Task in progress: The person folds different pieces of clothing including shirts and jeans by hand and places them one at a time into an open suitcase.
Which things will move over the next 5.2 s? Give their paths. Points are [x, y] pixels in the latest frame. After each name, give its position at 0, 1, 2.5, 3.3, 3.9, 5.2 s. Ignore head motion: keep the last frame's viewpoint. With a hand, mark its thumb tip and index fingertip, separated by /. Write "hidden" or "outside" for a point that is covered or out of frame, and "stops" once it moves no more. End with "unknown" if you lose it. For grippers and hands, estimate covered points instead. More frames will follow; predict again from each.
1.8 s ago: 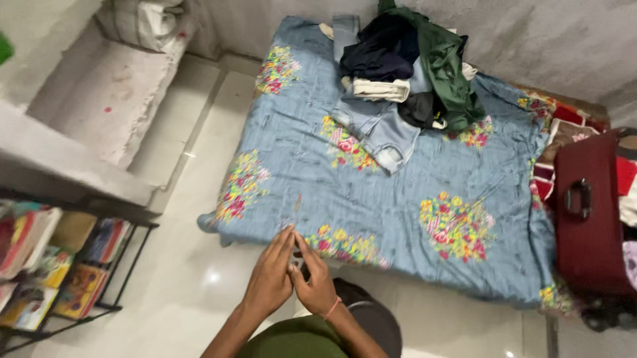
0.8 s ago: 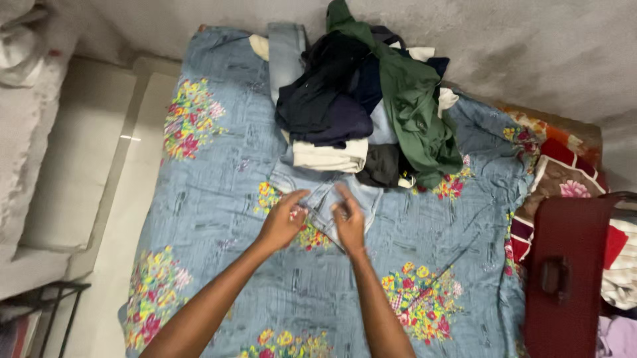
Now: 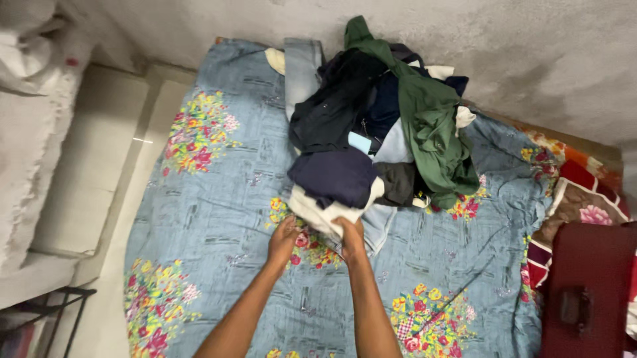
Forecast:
folded cream garment: [326, 212] outside outside outside outside outside
folded navy garment: [333, 176] [284, 231] stops
left hand: [298, 227]/[294, 213] [223, 326]/[242, 296] outside outside outside outside/[607, 345]
right hand: [336, 220]/[339, 209] outside outside outside outside outside

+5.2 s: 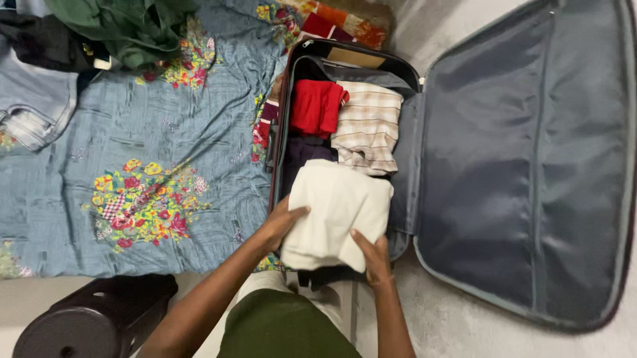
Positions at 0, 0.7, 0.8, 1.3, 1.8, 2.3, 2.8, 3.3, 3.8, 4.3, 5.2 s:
folded cream garment: [336, 216] [308, 177] [306, 175] [315, 179] stops
left hand: [309, 212]/[310, 198] [287, 191]/[268, 174] [287, 192]/[270, 174] [305, 206]/[298, 179] [318, 291]/[324, 261] outside outside outside outside outside outside
right hand: [353, 233]/[358, 220] [321, 193]/[339, 183] [321, 193]/[337, 180] [322, 227]/[335, 203] [326, 286]/[333, 256] outside outside outside outside outside outside

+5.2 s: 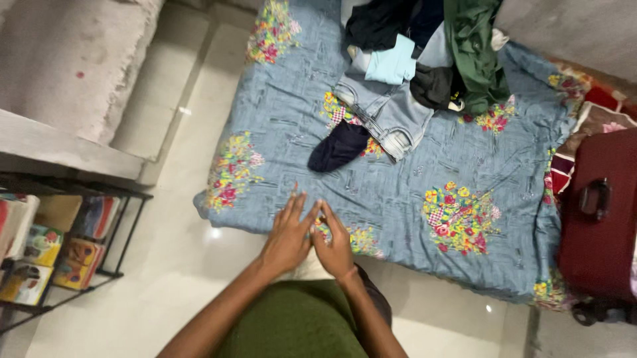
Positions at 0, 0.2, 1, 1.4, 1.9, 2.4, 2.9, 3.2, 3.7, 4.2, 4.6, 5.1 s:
folded navy garment: [338, 146] [338, 146] [345, 155] [351, 171] [343, 164] [318, 187] [290, 310] outside outside outside outside outside
left hand: [312, 234]/[317, 200] [330, 194]/[327, 165] [327, 168]/[321, 152] [327, 160]/[313, 145] [329, 170]/[310, 141] [295, 210]/[275, 160] [259, 337]/[248, 268] outside/[271, 337] outside outside outside outside
right hand: [315, 231]/[324, 203] [333, 189]/[344, 167] [343, 155]/[370, 152] [369, 180]/[364, 170] [380, 160]/[361, 149] [345, 179]/[346, 165] [329, 295]/[326, 273] outside/[352, 337] outside outside outside outside

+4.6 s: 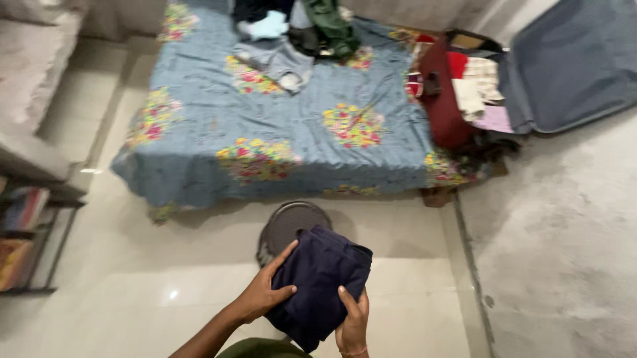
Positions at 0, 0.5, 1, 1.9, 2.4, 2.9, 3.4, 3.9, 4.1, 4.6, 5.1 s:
folded navy garment: [318, 285] [460, 308] [487, 279] [513, 141] [480, 107] [449, 133] [460, 105] stops
left hand: [295, 289]/[296, 240] [435, 315]/[450, 267] [468, 278]/[481, 243] [497, 143]/[500, 122] [471, 117]/[463, 96] [448, 140]/[443, 122] [470, 129]/[470, 115] [448, 131]/[448, 113] [430, 138]/[427, 120] [384, 132]/[380, 115] [330, 121]/[332, 105]
right hand: [343, 286]/[345, 267] [469, 316]/[470, 298] [489, 294]/[489, 281] [517, 152]/[513, 148] [483, 114]/[482, 108] [456, 150]/[453, 141] [471, 123]/[472, 107] [445, 129]/[440, 112] [423, 143]/[415, 127] [372, 145]/[366, 134] [332, 121]/[326, 115]

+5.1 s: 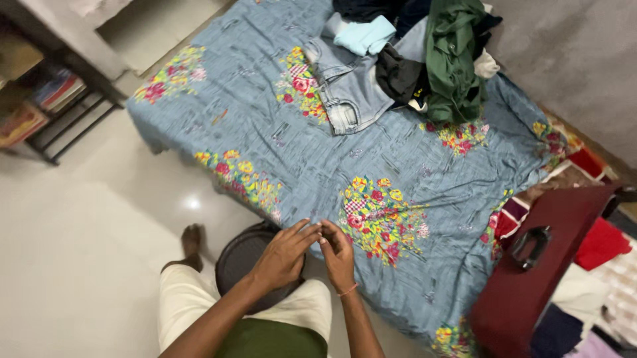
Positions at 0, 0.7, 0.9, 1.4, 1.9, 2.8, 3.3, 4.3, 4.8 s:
light-wash jeans: [350, 85] [350, 85] [350, 85] [350, 85] [344, 90] [307, 162] [301, 175] [321, 196] [321, 197]
pale aqua shirt: [364, 36] [364, 36] [364, 36] [364, 36] [364, 36] [324, 112] [318, 126] [330, 140] [335, 146]
small charcoal garment: [399, 75] [399, 75] [399, 75] [399, 75] [399, 75] [357, 151] [347, 156] stops
left hand: [298, 253]/[318, 233] [296, 187]/[310, 179] [296, 187]/[307, 178] [298, 181]/[305, 167] [298, 179]/[303, 165] [301, 188]/[305, 174] [298, 194]/[304, 184] [323, 180]/[331, 154] [339, 167]/[348, 159]
right hand: [321, 240]/[323, 222] [301, 198]/[313, 180] [299, 198]/[311, 181] [311, 190]/[317, 180] [343, 134]/[343, 128] [309, 219]/[303, 220] [322, 233]/[316, 227] [352, 229]/[363, 224] [353, 229]/[364, 224]

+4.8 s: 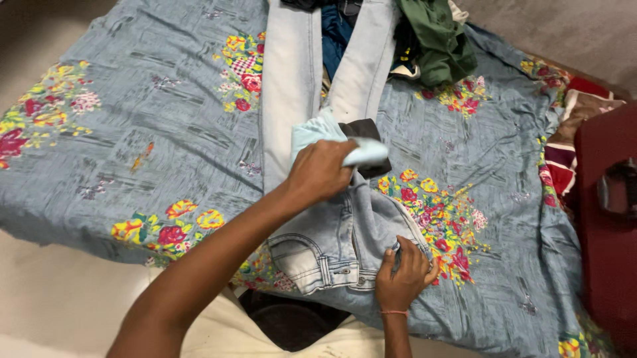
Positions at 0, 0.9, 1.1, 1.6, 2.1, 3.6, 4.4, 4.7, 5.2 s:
light-wash jeans: [343, 219] [343, 219] [343, 219] [343, 219] [325, 198] [342, 216] [341, 215] [341, 215] [328, 212]
pale aqua shirt: [328, 139] [360, 105] [362, 101] [359, 109] [359, 109] [359, 109] [337, 89] [344, 91] [344, 91]
small charcoal garment: [366, 137] [362, 152] [396, 147] [358, 148] [358, 148] [358, 148] [441, 55] [460, 93] [460, 93]
left hand: [349, 165]/[356, 150] [375, 159]/[370, 149] [388, 136]/[391, 122] [317, 176]/[315, 155] [260, 159]/[257, 145] [329, 187]/[333, 165] [319, 186]/[326, 157] [318, 182]/[322, 157] [305, 183]/[300, 156]
right hand: [389, 248]/[400, 236] [386, 248]/[397, 237] [388, 250]/[398, 238] [376, 250]/[397, 237] [399, 224]/[391, 222] [388, 212]/[390, 199] [438, 72]/[451, 66] [400, 143]/[413, 128] [355, 205]/[361, 190]

